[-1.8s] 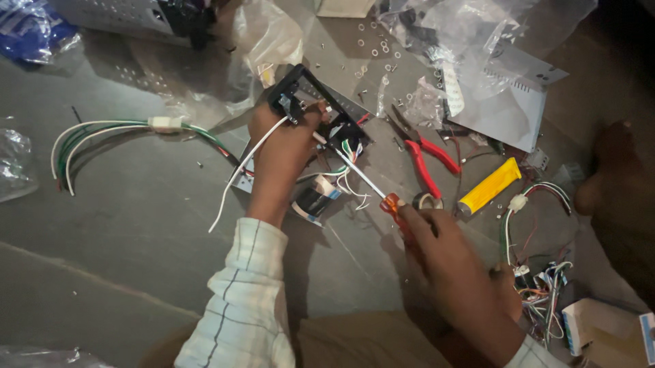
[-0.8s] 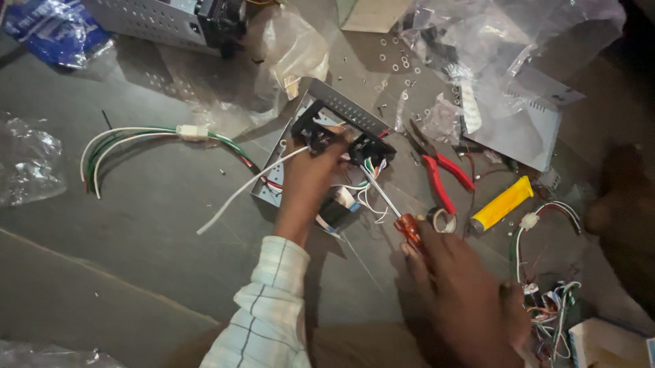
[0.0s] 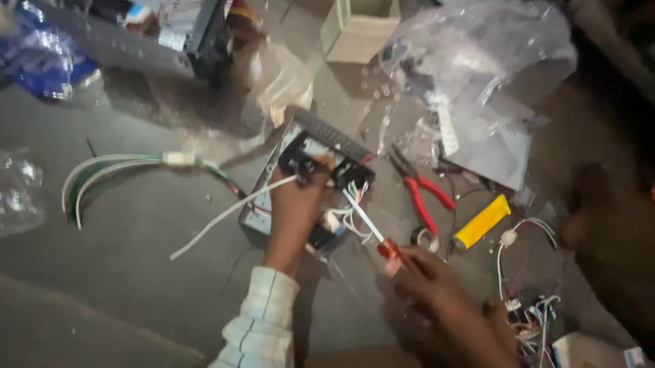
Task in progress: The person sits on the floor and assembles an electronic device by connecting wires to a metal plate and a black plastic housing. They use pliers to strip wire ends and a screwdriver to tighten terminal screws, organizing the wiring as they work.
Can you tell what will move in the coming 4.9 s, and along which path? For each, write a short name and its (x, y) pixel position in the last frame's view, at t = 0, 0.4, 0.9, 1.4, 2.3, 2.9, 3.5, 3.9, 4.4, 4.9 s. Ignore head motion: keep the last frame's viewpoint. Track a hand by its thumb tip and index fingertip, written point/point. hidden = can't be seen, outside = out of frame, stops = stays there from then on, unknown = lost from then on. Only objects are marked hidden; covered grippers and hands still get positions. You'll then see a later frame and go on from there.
red-handled screwdriver: (385, 245) (387, 234) (386, 237) (391, 235) (388, 239) (390, 239) (410, 251) (396, 268) (395, 261) (395, 261)
black plastic housing with wires: (326, 164) (325, 153) (325, 155) (326, 158) (328, 159) (329, 160) (319, 150) stops
left hand: (334, 158)/(328, 155) (332, 154)/(327, 152) (330, 154)/(323, 154) (329, 160)/(322, 155) (330, 159)/(320, 151) (333, 159)/(320, 149) (324, 151)/(316, 152) (317, 145)/(306, 148) stops
right hand: (391, 261)/(394, 250) (402, 252)/(404, 252) (392, 263)/(396, 249) (401, 269)/(413, 243) (400, 265)/(407, 243) (396, 261)/(406, 241) (402, 288)/(418, 268) (391, 275)/(413, 272) (399, 155)/(405, 149) (417, 181)/(422, 173)

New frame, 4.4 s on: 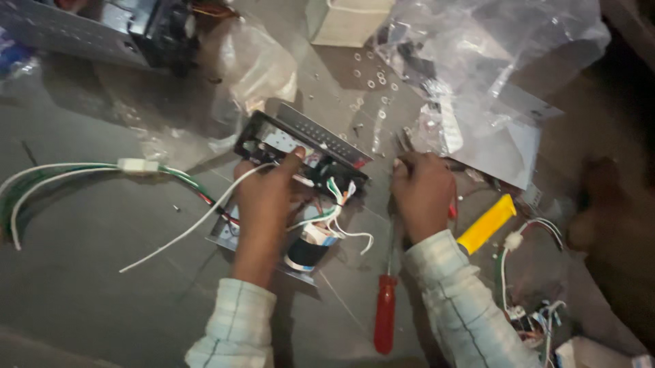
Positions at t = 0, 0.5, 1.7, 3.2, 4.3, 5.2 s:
red-handled screwdriver: (388, 280) (388, 280) (388, 280) (388, 280) (388, 280) (425, 284)
left hand: (298, 151)/(286, 155) (300, 153)/(286, 158) (300, 151)/(292, 157) (300, 149)/(293, 157) (304, 153)/(288, 154) (337, 180)/(320, 158)
right hand: (395, 164)/(401, 157) (414, 194)/(420, 186) (380, 204)/(386, 204) (376, 200)/(387, 205) (383, 280)/(388, 284) (422, 320)/(446, 294)

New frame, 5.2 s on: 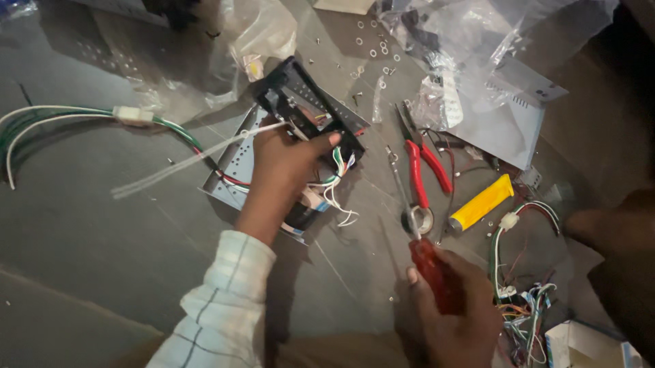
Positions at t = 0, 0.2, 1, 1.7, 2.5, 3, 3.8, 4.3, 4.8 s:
red-handled screwdriver: (420, 243) (405, 242) (385, 232) (393, 217) (401, 205) (406, 191) (394, 195) (398, 183) (407, 181)
black plastic housing with wires: (308, 112) (320, 113) (332, 119) (329, 111) (308, 116) (319, 109) (311, 113) (308, 114) (306, 104)
left hand: (337, 138)/(320, 117) (340, 143)/(320, 120) (342, 147)/(327, 112) (341, 142)/(338, 128) (332, 138)/(325, 116) (337, 141)/(334, 124) (331, 141)/(325, 123) (329, 146)/(324, 129) (324, 140)/(317, 125)
right hand: (415, 277)/(440, 251) (404, 272)/(426, 247) (383, 267)/(403, 238) (408, 239)/(410, 222) (406, 219)/(419, 196) (423, 209)/(435, 186) (433, 214)/(431, 178) (435, 201)/(441, 163) (426, 192)/(439, 177)

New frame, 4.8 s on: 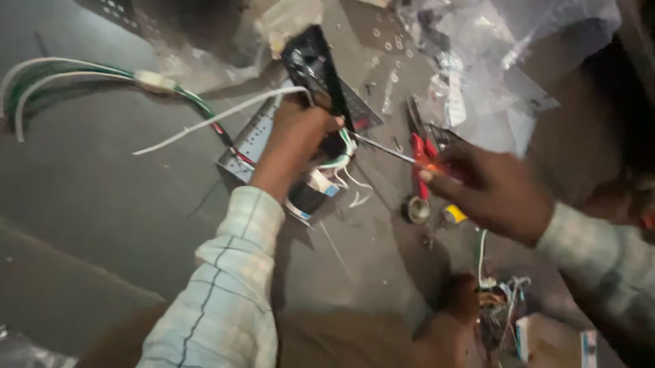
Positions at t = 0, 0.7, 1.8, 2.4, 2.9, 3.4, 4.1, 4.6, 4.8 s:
red-handled screwdriver: (423, 167) (386, 280) stops
black plastic housing with wires: (317, 84) (311, 93) (316, 96) stops
left hand: (333, 122)/(326, 106) (328, 118)/(318, 107) (321, 105)/(313, 99) (325, 106)/(316, 102) (327, 105)/(320, 100) (325, 106)/(320, 103) (326, 104)/(316, 99) stops
right hand: (428, 184)/(440, 171) (386, 233)/(403, 230) (391, 99)/(399, 96) (379, 182)/(387, 182) (378, 185)/(384, 180) (371, 205)/(373, 207) (366, 212)/(367, 213) stops

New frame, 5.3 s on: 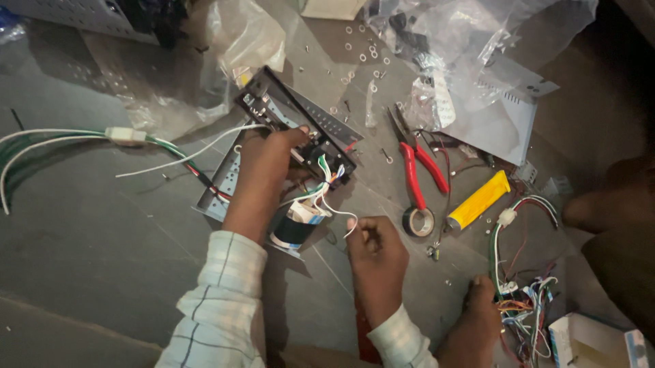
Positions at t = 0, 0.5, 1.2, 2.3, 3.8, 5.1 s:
red-handled screwdriver: (360, 309) (360, 309) (364, 271) (363, 273) (375, 228) (339, 250)
black plastic housing with wires: (296, 126) (294, 124) (293, 101) (284, 115) (276, 113) (302, 118)
left hand: (303, 133)/(295, 128) (300, 131)/(292, 126) (305, 114)/(295, 105) (295, 125)/(297, 121) (287, 126)/(285, 122) (314, 139)/(319, 130)
right hand: (351, 225)/(358, 233) (360, 227)/(368, 229) (353, 293)/(374, 277) (368, 283)/(375, 272) (362, 262)/(373, 229) (361, 253)/(361, 243)

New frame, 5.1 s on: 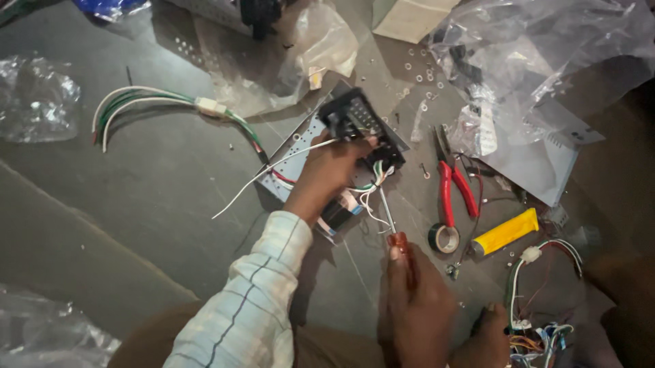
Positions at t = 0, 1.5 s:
black plastic housing with wires: (361, 131) (347, 137)
left hand: (369, 151)/(374, 143) (360, 149)/(361, 150)
right hand: (398, 260)/(398, 252) (406, 244)/(392, 240)

